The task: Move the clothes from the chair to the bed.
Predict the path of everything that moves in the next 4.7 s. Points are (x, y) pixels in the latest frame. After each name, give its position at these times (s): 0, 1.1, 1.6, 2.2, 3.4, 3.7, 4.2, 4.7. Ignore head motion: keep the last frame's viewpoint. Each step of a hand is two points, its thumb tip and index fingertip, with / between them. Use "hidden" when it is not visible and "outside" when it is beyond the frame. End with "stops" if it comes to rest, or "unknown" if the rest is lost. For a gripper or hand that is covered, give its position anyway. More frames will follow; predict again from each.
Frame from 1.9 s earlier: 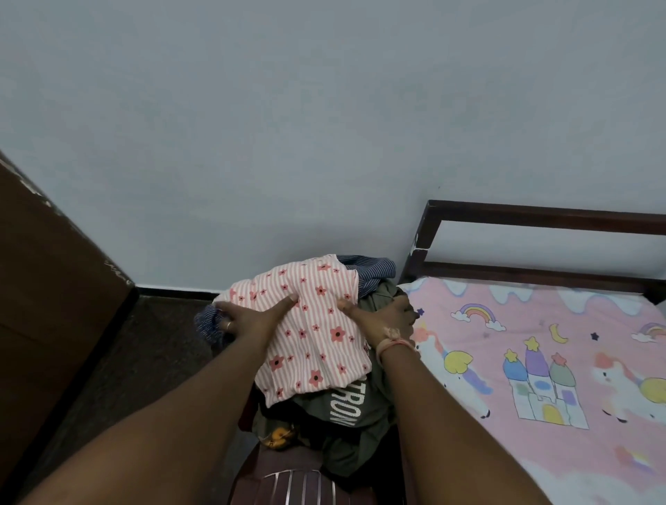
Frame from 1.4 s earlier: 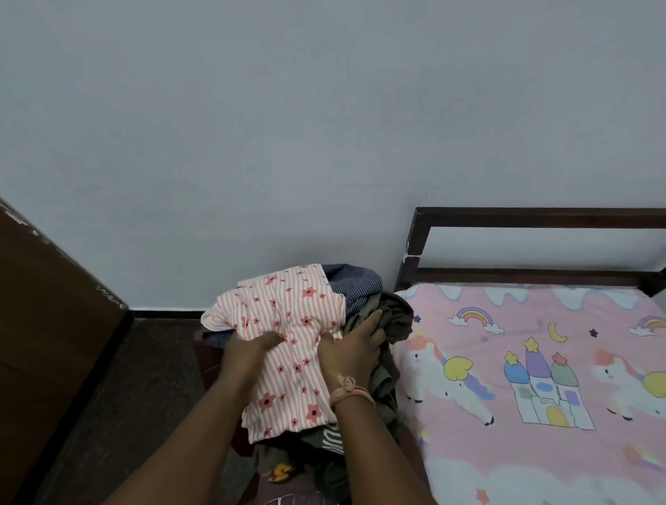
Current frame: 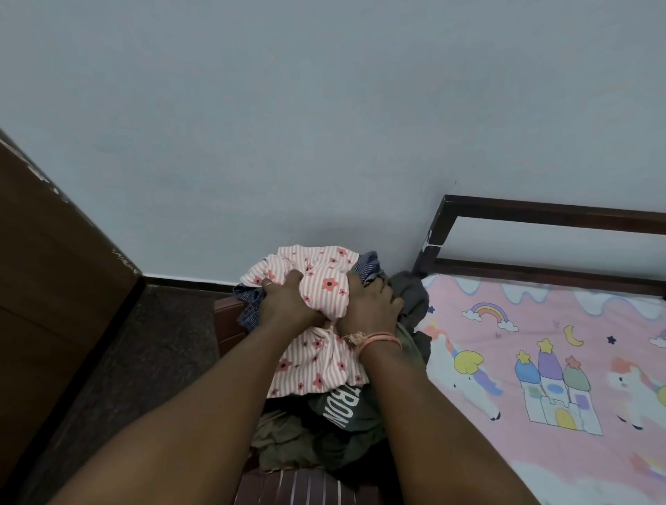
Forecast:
bundle of clothes with pink striped floral top: (328, 333) (389, 355) hidden hidden hidden hidden hidden hidden
left hand: (327, 323)/(300, 280) (374, 389)/(337, 254) unknown
right hand: (337, 320)/(352, 276) (441, 358)/(466, 265) unknown

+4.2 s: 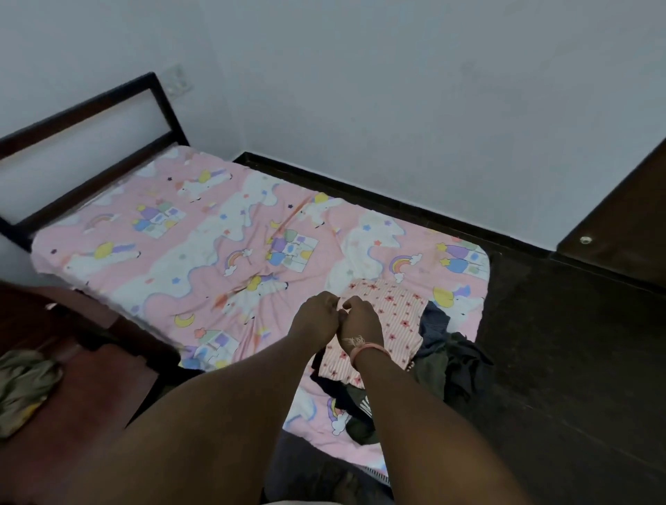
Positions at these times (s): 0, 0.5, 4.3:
olive shirt with orange print: (23, 387) (23, 387) (309, 327)
left hand: (335, 309)/(334, 303) (159, 312)/(170, 299) (303, 302)/(306, 295)
right hand: (344, 312)/(345, 309) (173, 299)/(176, 300) (358, 323)/(340, 312)

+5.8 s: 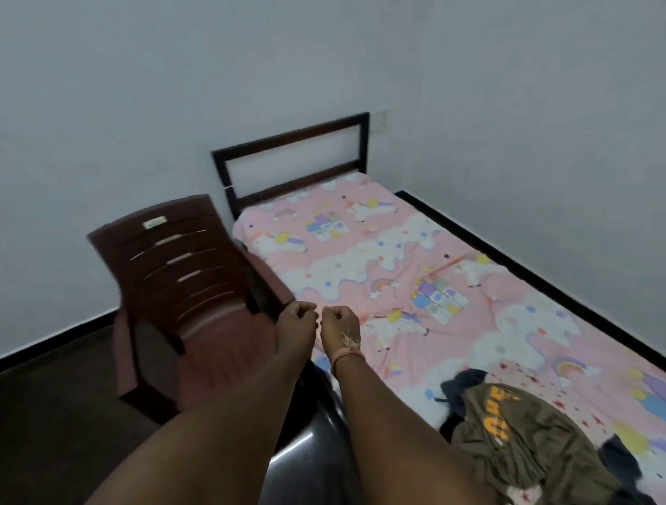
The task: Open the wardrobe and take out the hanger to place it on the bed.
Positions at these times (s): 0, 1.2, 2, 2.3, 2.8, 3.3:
right hand: (324, 309)/(321, 315) outside unknown

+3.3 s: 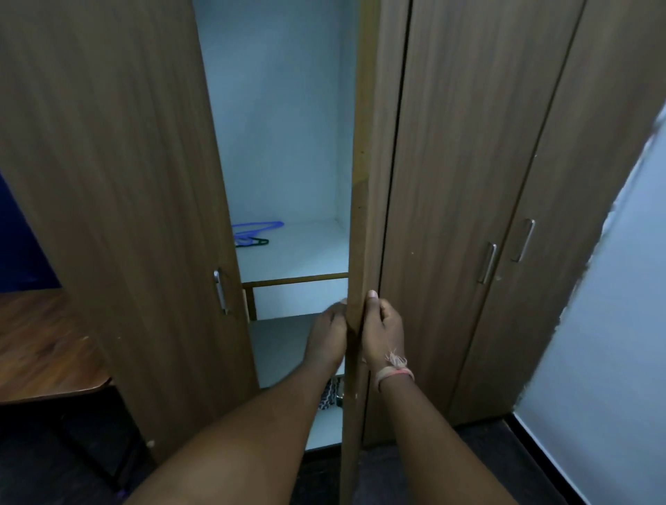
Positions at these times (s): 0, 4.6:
wooden wardrobe door, right-hinged: (369, 229) (200, 273)
wooden wardrobe door, left-hinged: (130, 224) outside
left hand: (348, 301)/(361, 306) outside
right hand: (373, 292)/(358, 313) outside

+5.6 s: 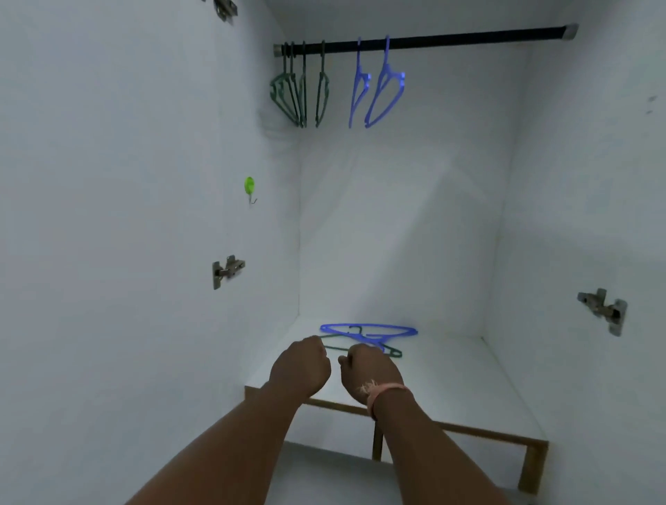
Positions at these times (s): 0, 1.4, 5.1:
pair of blue plastic hangers: (375, 92) (394, 75) (368, 65)
left hand: (319, 353)/(322, 355) (385, 90)/(357, 58) (364, 64)/(362, 70)
right hand: (342, 356)/(351, 366) (396, 80)/(437, 60) (367, 98)/(374, 89)

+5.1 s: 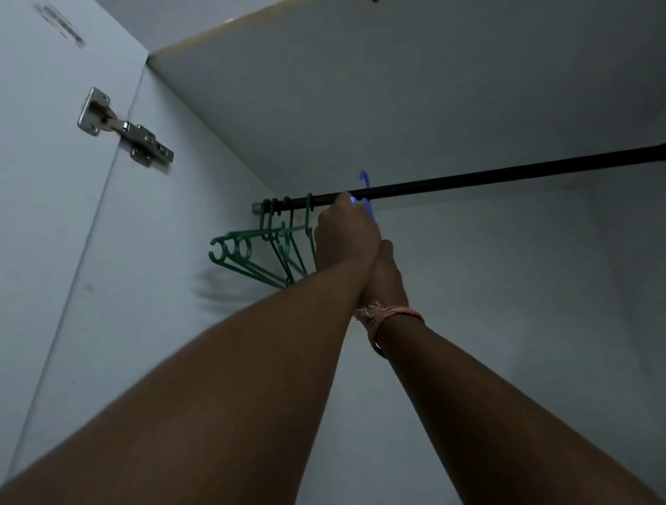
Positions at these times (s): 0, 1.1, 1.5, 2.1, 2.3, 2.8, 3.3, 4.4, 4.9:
pair of blue plastic hangers: (365, 208) hidden hidden hidden hidden hidden hidden hidden outside
green plastic hanger: (311, 237) (311, 237) (311, 237) (311, 237) (307, 229) (320, 220) (345, 234) (387, 360) outside
green plastic hanger: (291, 248) (291, 248) (291, 248) (291, 248) (280, 235) (295, 231) (316, 235) (365, 370) outside
left hand: (355, 202)/(354, 212) outside (290, 414)/(295, 418) (249, 222)/(232, 210) (255, 233)/(246, 227) (264, 228)/(261, 232) (297, 235)/(299, 239) (348, 316)/(341, 315) unknown

